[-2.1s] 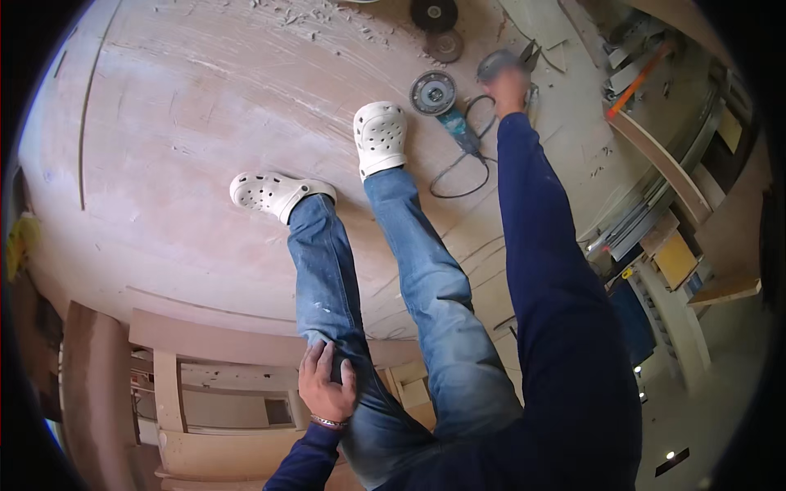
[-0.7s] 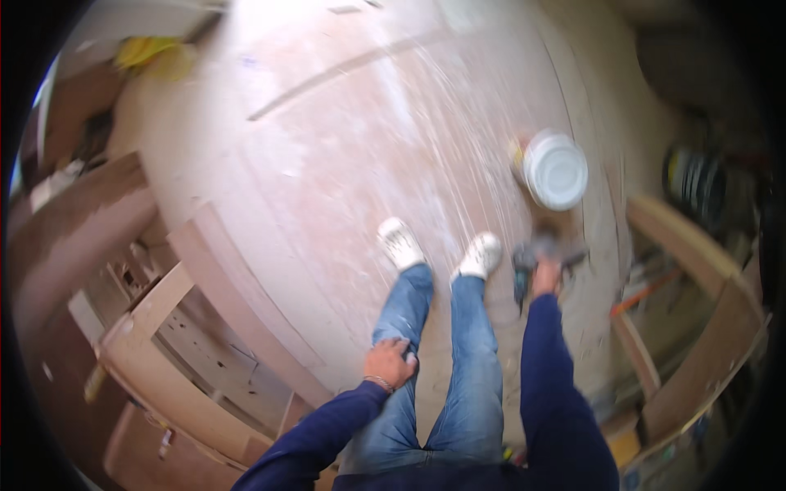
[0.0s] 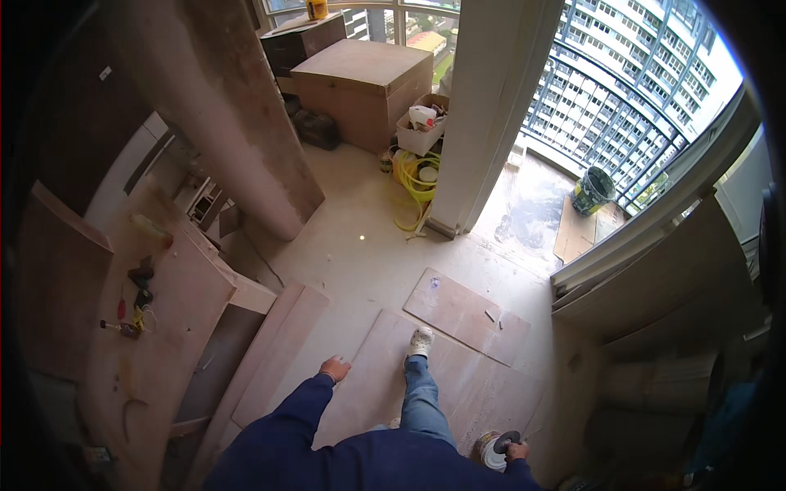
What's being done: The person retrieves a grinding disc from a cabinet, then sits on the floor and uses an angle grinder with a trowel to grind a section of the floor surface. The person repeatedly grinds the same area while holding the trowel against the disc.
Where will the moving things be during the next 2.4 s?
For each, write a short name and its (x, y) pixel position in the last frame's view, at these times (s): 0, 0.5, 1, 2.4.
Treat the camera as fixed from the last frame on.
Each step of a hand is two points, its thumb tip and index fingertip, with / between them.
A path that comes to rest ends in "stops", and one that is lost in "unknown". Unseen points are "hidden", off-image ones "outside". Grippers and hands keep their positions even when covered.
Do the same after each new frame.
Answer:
thin black cutting disc: (507, 442) (476, 265) (447, 237) hidden
plywood tool chest lid: (362, 61) (362, 61) (362, 61) (337, 57)
left hand: (350, 365)/(340, 358) (317, 331)/(315, 336) (311, 235)/(309, 241) (325, 100)/(318, 108)
right hand: (505, 443)/(510, 442) (474, 260)/(481, 264) (440, 228)/(447, 230) (390, 148)/(395, 156)

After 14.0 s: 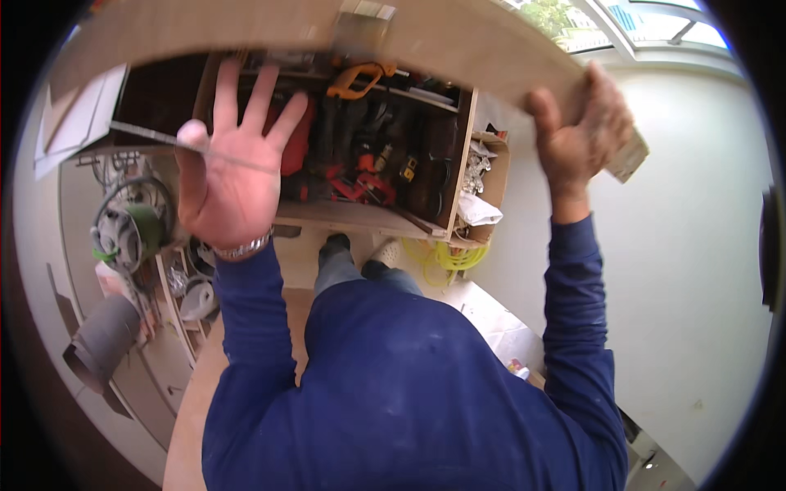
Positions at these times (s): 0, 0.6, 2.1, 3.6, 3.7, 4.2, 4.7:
thin black cutting disc: (190, 145) (242, 205) (491, 288) (506, 371) (511, 367) (508, 369) (501, 374)
plywood tool chest lid: (362, 25) (364, 121) hidden hidden hidden hidden hidden
left hand: (178, 159)/(193, 132) (240, 224)/(253, 203) (519, 324)/(514, 321) (524, 393)/(522, 391) (526, 389)/(524, 387) (523, 388)/(520, 386) (522, 395)/(518, 391)
right hand: (520, 92)/(590, 64) (405, 263)/(429, 236) (447, 374)/(437, 369) (470, 437)/(466, 435) (469, 426)/(464, 423) (475, 452)/(468, 450) (475, 452)/(470, 450)

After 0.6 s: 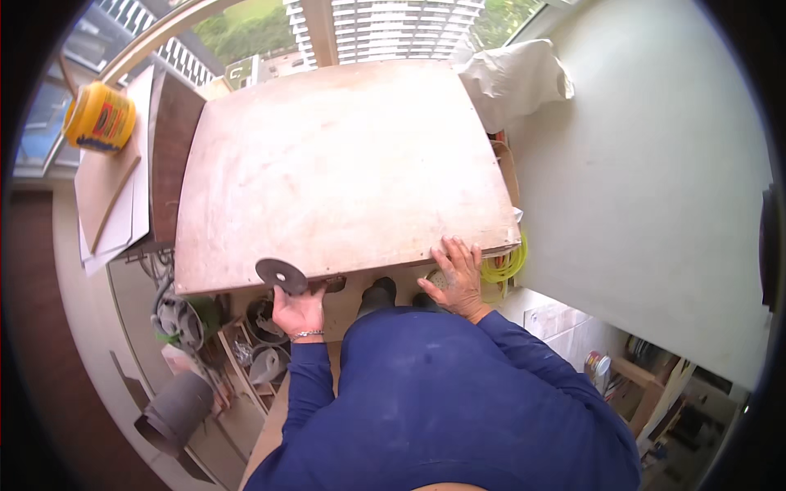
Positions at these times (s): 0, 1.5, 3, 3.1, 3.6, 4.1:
thin black cutting disc: (281, 275) (540, 282) (590, 360) (593, 354) (592, 357) (588, 365)
left hand: (273, 286)/(282, 267) (573, 306)/(568, 305) (612, 376)/(609, 375) (613, 370)/(610, 370) (611, 371)/(609, 370) (612, 378)/(607, 376)
right hand: (423, 280)/(435, 249) (521, 380)/(510, 377) (568, 438)/(564, 437) (564, 427)/(559, 425) (575, 451)/(568, 451) (576, 451)/(570, 451)

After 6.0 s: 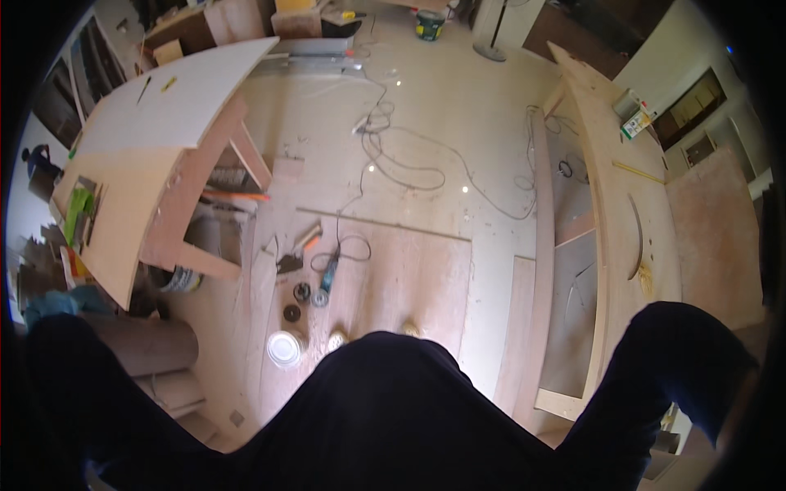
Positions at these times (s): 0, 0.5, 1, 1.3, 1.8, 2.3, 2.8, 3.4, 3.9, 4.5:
teal angle grinder: (325, 282) (325, 282) (325, 282) (325, 282) (325, 282) (325, 282) (325, 282) (324, 290) (326, 295) (375, 308)
left hand: (347, 138)/(358, 111) (386, 139)/(394, 118) (218, 245)/(233, 205) (372, 324)/(367, 318) (370, 304)/(364, 319) (401, 287)/(410, 302) (433, 266)/(449, 278) (358, 322)/(362, 326) (358, 318)/(359, 323) (371, 311)/(378, 321)

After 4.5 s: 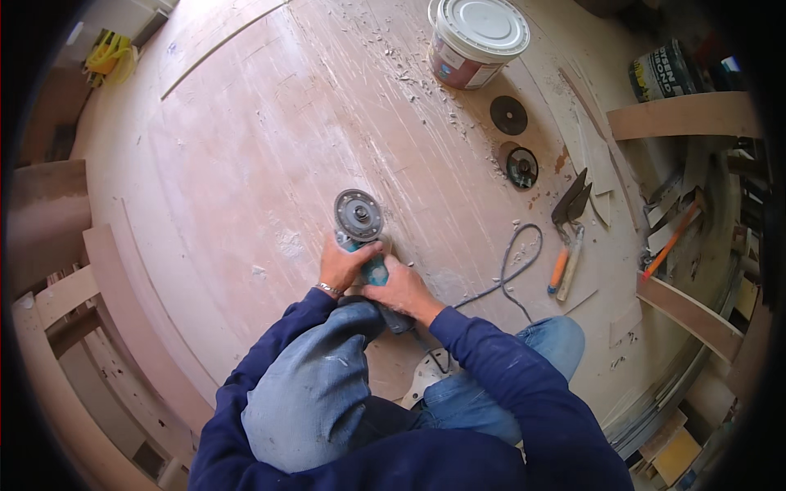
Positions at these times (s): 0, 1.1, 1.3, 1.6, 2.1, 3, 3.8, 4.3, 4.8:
teal angle grinder: (372, 261) (370, 260) (367, 265) (366, 260) (367, 261) (417, 232) (434, 230) (428, 231) (424, 233)
left hand: (376, 246)/(349, 232) (375, 237)/(360, 227) (376, 235)/(361, 224) (371, 236)/(353, 221) (370, 234)/(349, 223) (432, 215)/(421, 187) (442, 214)/(428, 194) (428, 213)/(422, 191) (425, 214)/(418, 190)
right hand: (363, 286)/(379, 260) (351, 200)/(385, 190) (353, 200)/(384, 185) (343, 209)/(369, 183) (345, 207)/(367, 183) (426, 187)/(441, 167) (447, 185)/(450, 174) (445, 188)/(433, 174) (441, 190)/(434, 171)

